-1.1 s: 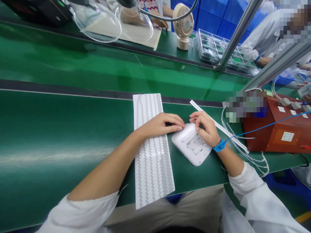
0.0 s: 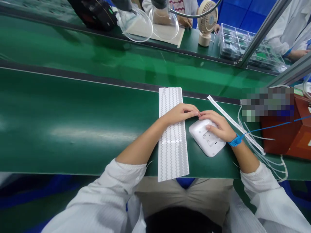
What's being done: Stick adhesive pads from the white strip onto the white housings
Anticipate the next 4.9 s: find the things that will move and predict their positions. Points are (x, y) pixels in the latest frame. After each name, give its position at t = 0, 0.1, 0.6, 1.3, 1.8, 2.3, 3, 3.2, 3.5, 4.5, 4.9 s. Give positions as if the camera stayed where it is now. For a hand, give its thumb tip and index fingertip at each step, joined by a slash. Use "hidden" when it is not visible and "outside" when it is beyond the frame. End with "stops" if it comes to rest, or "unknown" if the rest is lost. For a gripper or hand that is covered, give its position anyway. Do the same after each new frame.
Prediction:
white plastic housing: (207, 137) (207, 137) (209, 118) (211, 122) stops
left hand: (199, 115)/(200, 118) (198, 110)/(200, 113) (191, 96)/(196, 98) (195, 98)/(200, 100) (196, 99)/(201, 101) (196, 102)/(201, 101) (195, 101)/(199, 100) (194, 101)/(198, 100) (194, 102)/(197, 100) (194, 104)/(197, 102) (199, 110)/(202, 106)
right hand: (204, 126)/(199, 120) (202, 128)/(198, 123) (199, 123)/(196, 120) (182, 146)/(183, 146) (183, 146)/(184, 144) (183, 145)/(184, 144) (184, 144)/(181, 144) (183, 144)/(181, 145) (182, 143)/(180, 144) (186, 139)/(184, 140) (223, 133)/(223, 133)

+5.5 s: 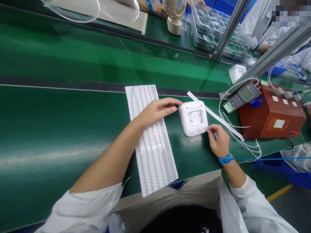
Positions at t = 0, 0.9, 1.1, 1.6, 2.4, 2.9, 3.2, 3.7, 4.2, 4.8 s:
left hand: (180, 109)/(183, 104) (180, 110)/(183, 104) (180, 109)/(183, 104) (181, 110)/(183, 105) (180, 109)/(183, 105) (180, 109)/(182, 104) (180, 109)/(182, 104) (180, 109)/(182, 104) (181, 109)/(182, 104) (192, 115)/(189, 103)
right hand: (209, 130)/(208, 130) (206, 129)/(208, 122) (207, 127)/(210, 119) (207, 129)/(205, 129) (208, 130)/(207, 130) (208, 131)/(208, 132) (208, 130)/(208, 131) (208, 130)/(207, 131) (205, 129)/(209, 128) (203, 124)/(203, 117)

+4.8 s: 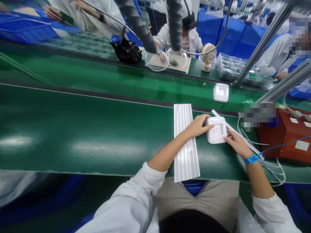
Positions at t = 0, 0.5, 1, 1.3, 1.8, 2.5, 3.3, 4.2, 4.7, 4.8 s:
white plastic housing: (216, 129) (176, 108) (105, 52) (115, 49) (102, 67) stops
white plastic housing: (221, 93) (221, 93) (221, 93) (221, 93) (199, 83) (166, 110) (155, 119) (162, 114) (159, 117) (161, 117)
left hand: (214, 127)/(212, 118) (189, 102)/(182, 95) (143, 102)/(142, 99) (148, 103)/(145, 99) (154, 104)/(151, 100) (171, 120)/(168, 105) (150, 106)/(170, 107) (157, 105)/(164, 103) (165, 111)/(168, 104) (167, 112)/(170, 105)
right hand: (222, 135)/(223, 131) (198, 111)/(202, 107) (147, 73)/(149, 67) (137, 72)/(146, 68) (196, 90)/(213, 84) (170, 132)/(184, 110) (179, 132)/(179, 123) (183, 131)/(182, 125) (191, 130)/(189, 129) (191, 129)/(189, 128)

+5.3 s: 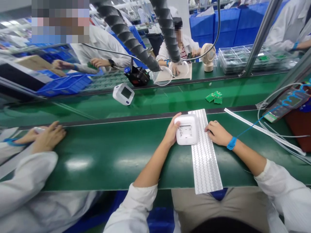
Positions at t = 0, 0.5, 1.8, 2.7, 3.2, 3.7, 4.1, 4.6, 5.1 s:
white plastic housing: (187, 129) (195, 121) (198, 121) (200, 122) (199, 122) (198, 122) (197, 122) (200, 123) (200, 124)
left hand: (180, 121)/(181, 114) (183, 112)/(184, 110) (188, 113)/(186, 109) (193, 116)/(189, 110) (193, 115)/(189, 110) (193, 115)/(189, 110) (195, 117)/(189, 109) (194, 115)/(190, 109) (194, 114)/(190, 109)
right hand: (208, 132)/(204, 133) (211, 135)/(209, 137) (208, 163)/(207, 161) (214, 133)/(214, 134) (213, 131)/(213, 132) (213, 132)/(213, 132) (213, 132)/(214, 131) (213, 131)/(214, 125) (212, 134)/(211, 131)

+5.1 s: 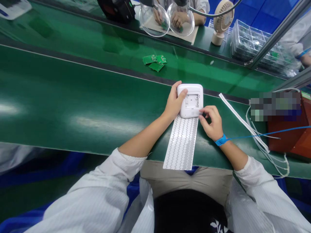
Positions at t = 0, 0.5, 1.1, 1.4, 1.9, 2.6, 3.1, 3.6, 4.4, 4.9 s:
left hand: (186, 89)/(182, 82) (187, 89)/(183, 82) (187, 89)/(183, 82) (187, 89)/(183, 82) (187, 89)/(183, 82) (186, 89)/(184, 82) (186, 89)/(184, 82) (186, 89)/(184, 82) (187, 89)/(184, 82) (191, 94)/(187, 84)
right hand: (200, 117)/(198, 114) (190, 144)/(186, 145) (190, 145)/(186, 146) (189, 148)/(186, 147) (189, 148)/(186, 147) (189, 145)/(186, 145) (187, 145)/(187, 146) (188, 145)/(186, 146) (187, 147)/(187, 148) (194, 125)/(196, 125)

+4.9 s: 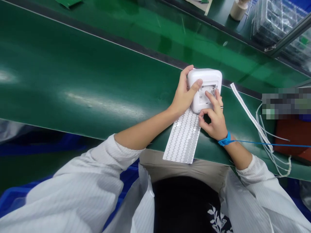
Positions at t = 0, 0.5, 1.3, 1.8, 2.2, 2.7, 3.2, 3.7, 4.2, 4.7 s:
white plastic housing: (205, 89) (205, 89) (205, 88) (205, 90) (204, 90) (188, 74) (189, 73) (190, 73) (190, 73) (196, 80)
white sheet of adhesive pads: (186, 121) (186, 121) (186, 121) (186, 121) (186, 121) (186, 109) stops
left hand: (200, 81)/(196, 67) (201, 83)/(195, 67) (202, 85)/(195, 66) (200, 82)/(193, 69) (199, 82)/(195, 68) (178, 61)/(168, 54) (180, 62)/(166, 50) (181, 63)/(168, 51) (181, 62)/(169, 49) (186, 66)/(185, 56)
right hand: (199, 117)/(201, 117) (201, 113)/(201, 114) (202, 113)/(201, 114) (202, 110)/(205, 111) (201, 113)/(201, 112) (196, 125)/(195, 122) (197, 123)/(196, 121) (199, 123)/(197, 122) (199, 120)/(196, 121) (204, 115)/(203, 115)

